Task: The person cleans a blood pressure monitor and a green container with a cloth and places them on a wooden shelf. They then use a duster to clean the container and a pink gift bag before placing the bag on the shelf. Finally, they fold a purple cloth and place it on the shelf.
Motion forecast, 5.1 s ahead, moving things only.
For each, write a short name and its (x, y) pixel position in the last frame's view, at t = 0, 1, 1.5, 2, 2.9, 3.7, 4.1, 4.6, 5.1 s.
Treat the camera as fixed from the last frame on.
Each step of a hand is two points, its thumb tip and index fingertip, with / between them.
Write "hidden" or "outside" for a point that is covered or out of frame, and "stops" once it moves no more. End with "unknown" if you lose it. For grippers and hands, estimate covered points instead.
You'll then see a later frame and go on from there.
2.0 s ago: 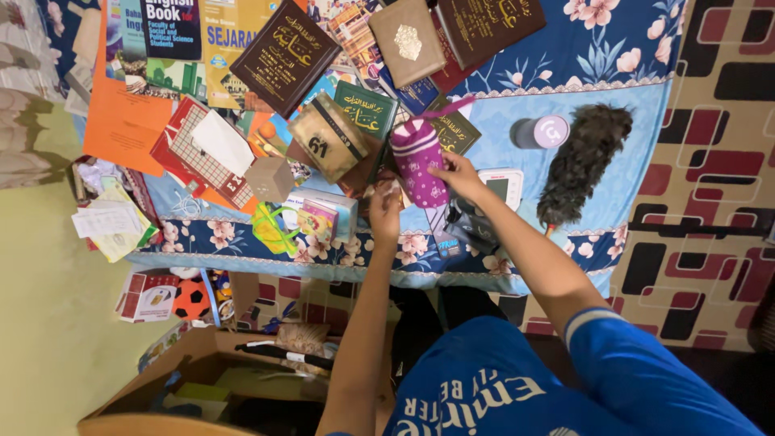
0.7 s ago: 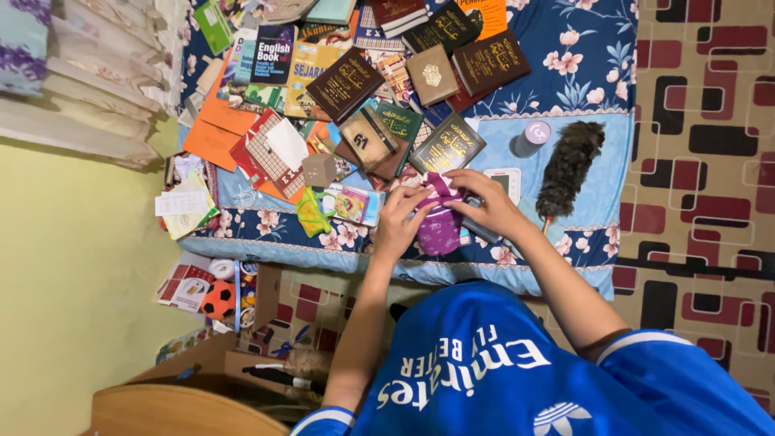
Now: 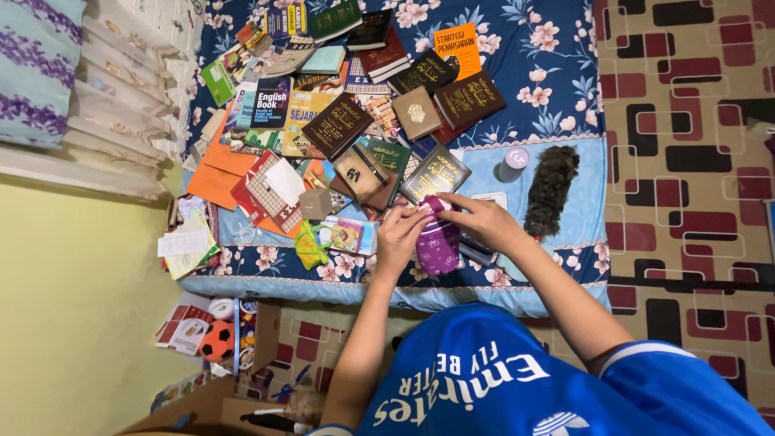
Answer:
purple floral pouch: (437, 239) (445, 192) (454, 229) (461, 232) (395, 276) (302, 403) outside outside outside
left hand: (428, 220)/(425, 207) (439, 218)/(430, 190) (459, 223)/(436, 200) (442, 220)/(433, 201) (373, 255)/(366, 247) (347, 372)/(287, 364) (291, 435)/(269, 424) outside outside
right hand: (457, 224)/(443, 212) (451, 202)/(466, 169) (476, 199)/(470, 177) (480, 196)/(464, 177) (399, 231)/(383, 224) (303, 360)/(281, 342) outside/(238, 423) outside outside

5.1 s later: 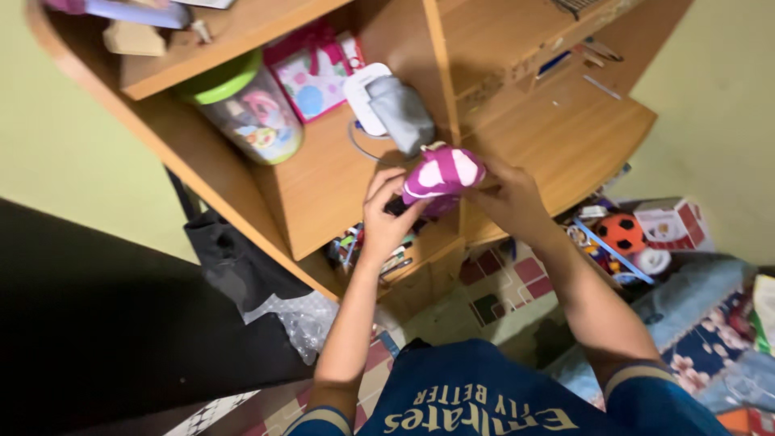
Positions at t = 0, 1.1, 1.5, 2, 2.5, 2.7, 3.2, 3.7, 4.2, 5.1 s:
purple floral pouch: (442, 178) (356, 36) (353, 50) (351, 53) (352, 53) (353, 43) (353, 43) (353, 43) hidden hidden
left hand: (426, 200)/(413, 177) (368, 78)/(340, 29) (379, 78)/(347, 34) (378, 82)/(353, 56) (371, 88)/(341, 52) (370, 96)/(342, 66) (395, 115)/(380, 84) (493, 195)/(498, 183) (573, 289)/(578, 287) (650, 375)/(643, 377)
right hand: (463, 192)/(464, 159) (360, 39)/(369, 12) (355, 42)/(365, 40) (349, 58)/(366, 46) (357, 66)/(367, 42) (364, 78)/(375, 47) (398, 104)/(402, 75) (530, 200)/(533, 188) (618, 353)/(629, 346) outside

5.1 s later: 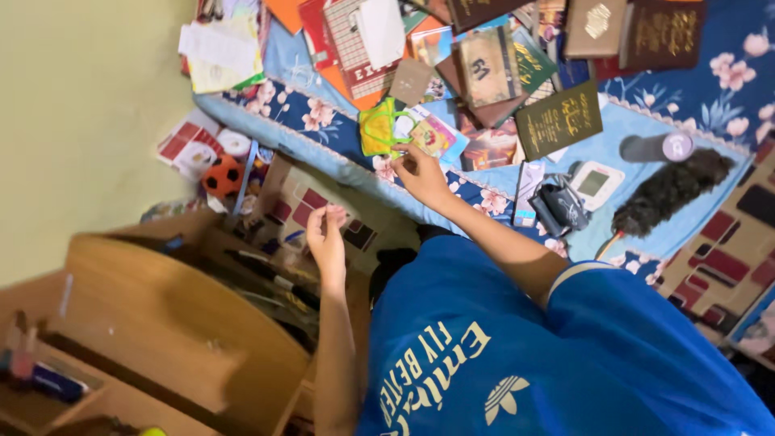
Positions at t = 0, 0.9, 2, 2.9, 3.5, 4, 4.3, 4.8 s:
white blood pressure monitor with dark cuff: (595, 183) (595, 183) (595, 183) (595, 183) (579, 189) (574, 191) (578, 179) (589, 186)
light blue cloth: hidden (604, 246) (604, 246) (604, 246) (576, 241) (595, 226) (608, 227) (610, 233)
left hand: (330, 210)/(336, 209) (393, 209)/(395, 204) (536, 202)/(536, 201) (556, 190)/(550, 181) (570, 189)/(560, 172) (566, 191)/(557, 171) (564, 178)/(558, 162) (567, 177)/(566, 165)
right hand: (394, 165)/(394, 150) (478, 216)/(493, 203) (618, 223)/(634, 210) (597, 229)/(612, 215) (580, 228)/(586, 222) (598, 224)/(604, 224) (610, 235)/(621, 237) (624, 243)/(615, 239)

